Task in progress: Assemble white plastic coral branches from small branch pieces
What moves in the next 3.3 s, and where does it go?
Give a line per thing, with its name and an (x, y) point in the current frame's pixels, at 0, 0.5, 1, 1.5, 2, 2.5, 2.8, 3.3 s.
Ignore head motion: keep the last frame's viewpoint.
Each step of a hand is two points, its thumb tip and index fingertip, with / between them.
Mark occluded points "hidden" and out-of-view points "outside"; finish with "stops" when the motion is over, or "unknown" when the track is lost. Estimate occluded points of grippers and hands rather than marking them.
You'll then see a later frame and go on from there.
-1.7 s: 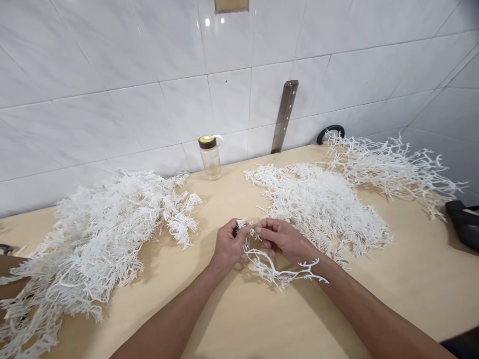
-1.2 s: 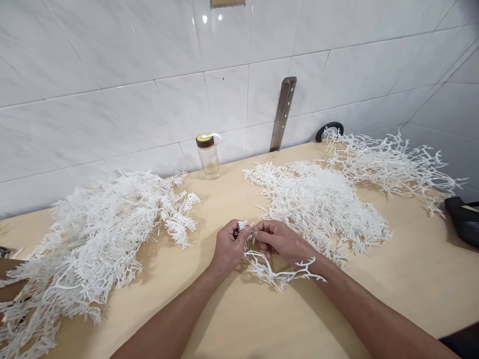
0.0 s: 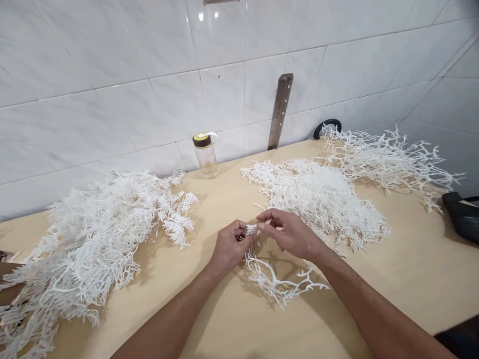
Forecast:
white plastic coral branch stem: (277, 280) (275, 280) (275, 280) (243, 293) (254, 299) (258, 294) stops
right hand: (261, 224)/(259, 222) (258, 224)/(259, 229) (258, 221)/(258, 225) (259, 222)/(259, 227) (261, 224)/(264, 230) (258, 229)/(262, 233) (258, 231)/(262, 237) (263, 223)/(258, 219)

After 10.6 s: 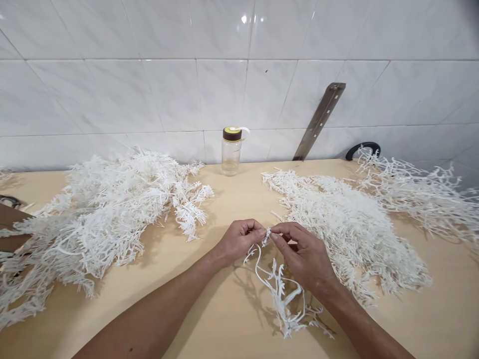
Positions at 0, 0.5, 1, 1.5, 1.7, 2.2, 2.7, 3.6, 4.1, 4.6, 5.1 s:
white plastic coral branch stem: (283, 291) (282, 292) (282, 296) (289, 300) (286, 300) (288, 291) (288, 294) (288, 300) (286, 289) (286, 294) (284, 294)
left hand: (272, 233)/(265, 240) (267, 243)/(266, 247) (269, 248)/(266, 252) (269, 240)/(264, 248) (268, 240)/(264, 248) (270, 228)/(260, 239) (272, 230)/(263, 241) (270, 237)/(265, 246) (267, 227)/(258, 239) stops
right hand: (276, 237)/(272, 236) (273, 242)/(274, 238) (277, 244)/(277, 244) (278, 240)/(276, 244) (278, 239)/(278, 241) (315, 222)/(312, 224) (277, 237)/(271, 237) (278, 240)/(278, 245) (329, 221)/(327, 220) (275, 239)/(266, 234) (275, 238)/(268, 239)

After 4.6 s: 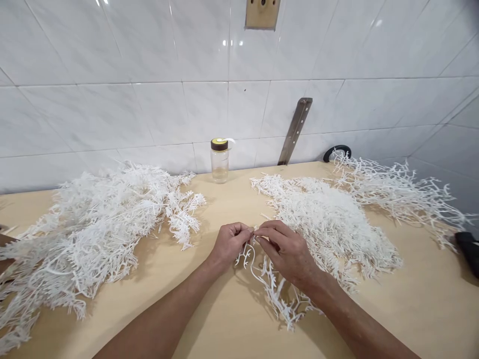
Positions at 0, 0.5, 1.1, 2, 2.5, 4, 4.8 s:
white plastic coral branch stem: (275, 287) (274, 288) (254, 305) (273, 300) (273, 301) (263, 263) (257, 252)
left hand: (257, 229)/(250, 241) (257, 230)/(250, 242) (252, 226)/(247, 237) (261, 231)/(255, 240) (261, 231)/(254, 240) (242, 218)/(240, 217) (251, 221)/(259, 220)
right hand: (263, 238)/(255, 234) (262, 237)/(256, 238) (262, 245)/(260, 251) (261, 237)/(256, 236) (258, 242)/(259, 247) (275, 254)/(269, 253) (261, 236)/(264, 246)

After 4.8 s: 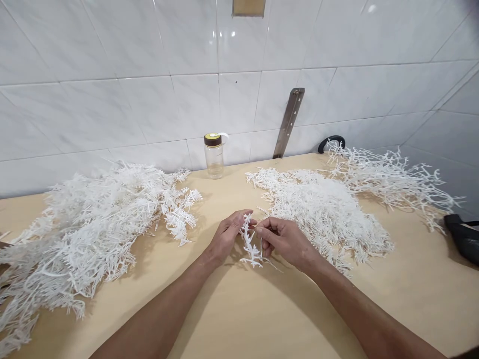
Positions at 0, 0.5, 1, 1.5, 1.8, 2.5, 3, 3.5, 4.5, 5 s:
white plastic coral branch stem: (252, 244) (250, 232) (256, 239) (426, 148) hidden hidden hidden hidden hidden hidden
leafy white plastic coral branch: (180, 213) (180, 213) (180, 213) (180, 213) (180, 213) (182, 217) (222, 217) (231, 234) (223, 234) (221, 232)
left hand: (245, 214)/(254, 214) (260, 226)/(253, 239) (237, 207)/(247, 217) (229, 200)/(243, 211) (257, 223)/(255, 228) (184, 220)/(190, 217) (215, 200)/(221, 205) (227, 223)/(230, 209) (223, 204)/(221, 208) (224, 209)/(222, 210)
right hand: (256, 229)/(259, 239) (261, 230)/(258, 216) (263, 229)/(265, 240) (370, 173)/(333, 178) (280, 210)/(273, 206) (244, 241)/(244, 242) (245, 238)/(243, 233) (243, 237)/(242, 218) (244, 252)/(232, 240) (244, 242)/(237, 239)

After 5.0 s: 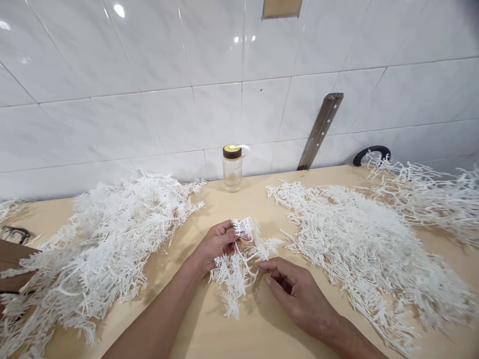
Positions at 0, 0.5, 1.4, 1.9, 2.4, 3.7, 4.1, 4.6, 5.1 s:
leafy white plastic coral branch: (241, 264) (233, 265) (247, 286) (239, 287) (244, 300) (242, 300) (243, 298) (244, 298) (248, 300)
left hand: (245, 235)/(241, 234) (248, 234)/(240, 241) (252, 237)/(252, 239) (248, 230)/(241, 238) (257, 247)/(254, 248) (255, 244)/(254, 244) (254, 242)/(252, 245) (253, 241)/(254, 242) (258, 238)/(253, 242)
right hand: (267, 277)/(258, 271) (262, 233)/(261, 228) (261, 235)/(263, 249) (251, 250)/(254, 259) (256, 243)/(255, 241) (260, 236)/(260, 242) (258, 239)/(257, 240) (258, 238)/(256, 242) (261, 240)/(259, 245)

